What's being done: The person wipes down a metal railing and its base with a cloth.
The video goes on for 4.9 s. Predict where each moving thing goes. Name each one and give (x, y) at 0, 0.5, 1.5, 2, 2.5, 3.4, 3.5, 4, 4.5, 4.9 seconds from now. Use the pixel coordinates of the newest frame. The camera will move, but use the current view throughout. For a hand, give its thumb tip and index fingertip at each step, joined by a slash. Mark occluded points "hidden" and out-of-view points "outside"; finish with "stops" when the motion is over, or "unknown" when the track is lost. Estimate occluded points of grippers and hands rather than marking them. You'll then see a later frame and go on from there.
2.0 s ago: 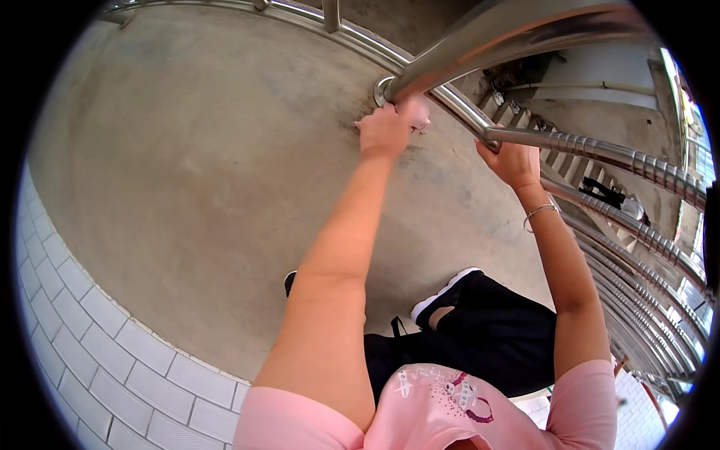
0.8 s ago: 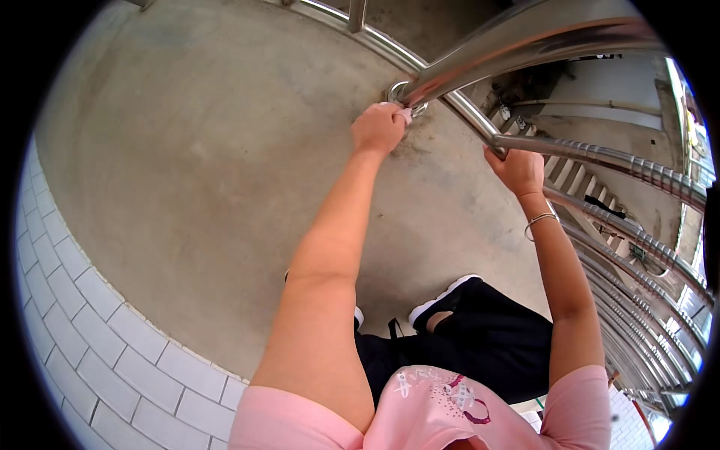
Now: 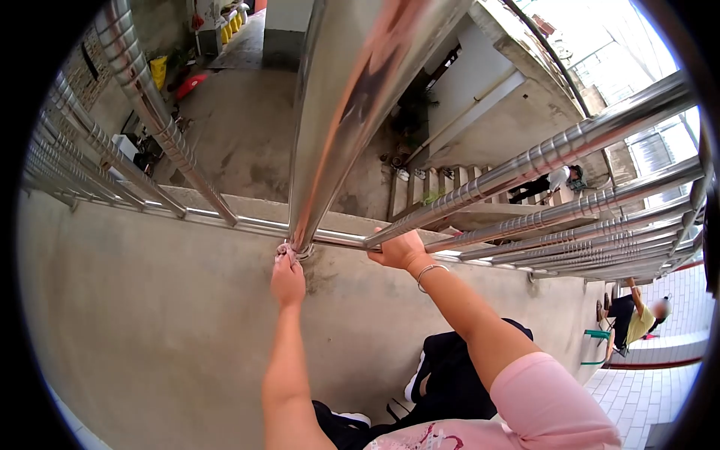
pink cloth: (286, 252) (291, 268) (325, 263) (310, 275) (281, 277) (264, 249) (265, 247) (267, 261) (281, 271) (333, 273)
left hand: (291, 257)/(290, 252) (301, 267)/(299, 264) (326, 220)/(322, 220) (320, 249)/(316, 246) (299, 258)/(296, 261) (297, 208)/(298, 219) (298, 213)/(296, 223) (278, 234)/(279, 237) (293, 250)/(295, 254) (325, 261)/(325, 268)

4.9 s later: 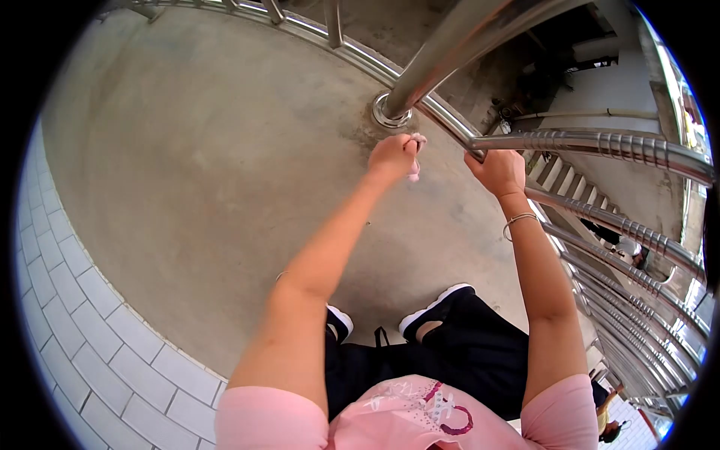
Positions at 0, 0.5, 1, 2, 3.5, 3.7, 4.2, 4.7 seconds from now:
pink cloth: (415, 155) (405, 174) (378, 158) (377, 104) (421, 130) (411, 135) (374, 125) (377, 93)
left hand: (414, 138)/(409, 147) (414, 179)/(412, 164) (385, 154)/(383, 136) (380, 104)/(373, 91) (410, 113)/(412, 109) (399, 118)/(400, 114) (366, 108)/(363, 100) (390, 85)/(387, 87)

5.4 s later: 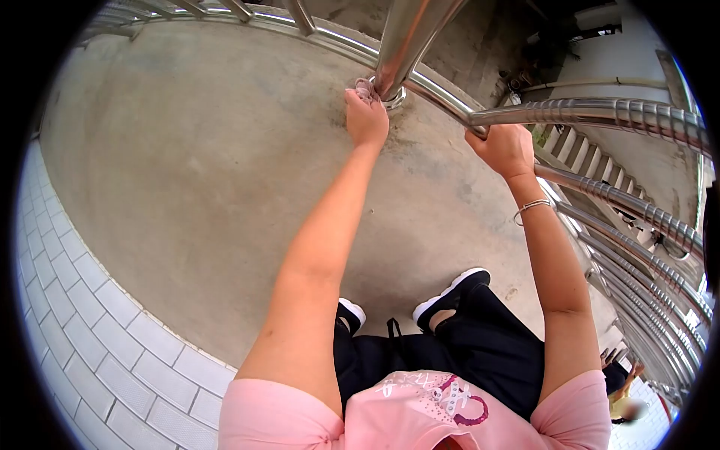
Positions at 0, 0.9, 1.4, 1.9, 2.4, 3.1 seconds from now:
pink cloth: (364, 92) (401, 105) (376, 106) (362, 79) (363, 78) (364, 158)
left hand: (374, 96)/(363, 93) (411, 112)/(410, 102) (385, 136)/(391, 107) (358, 72)/(361, 69) (366, 83)/(367, 78) (362, 130)/(372, 143)

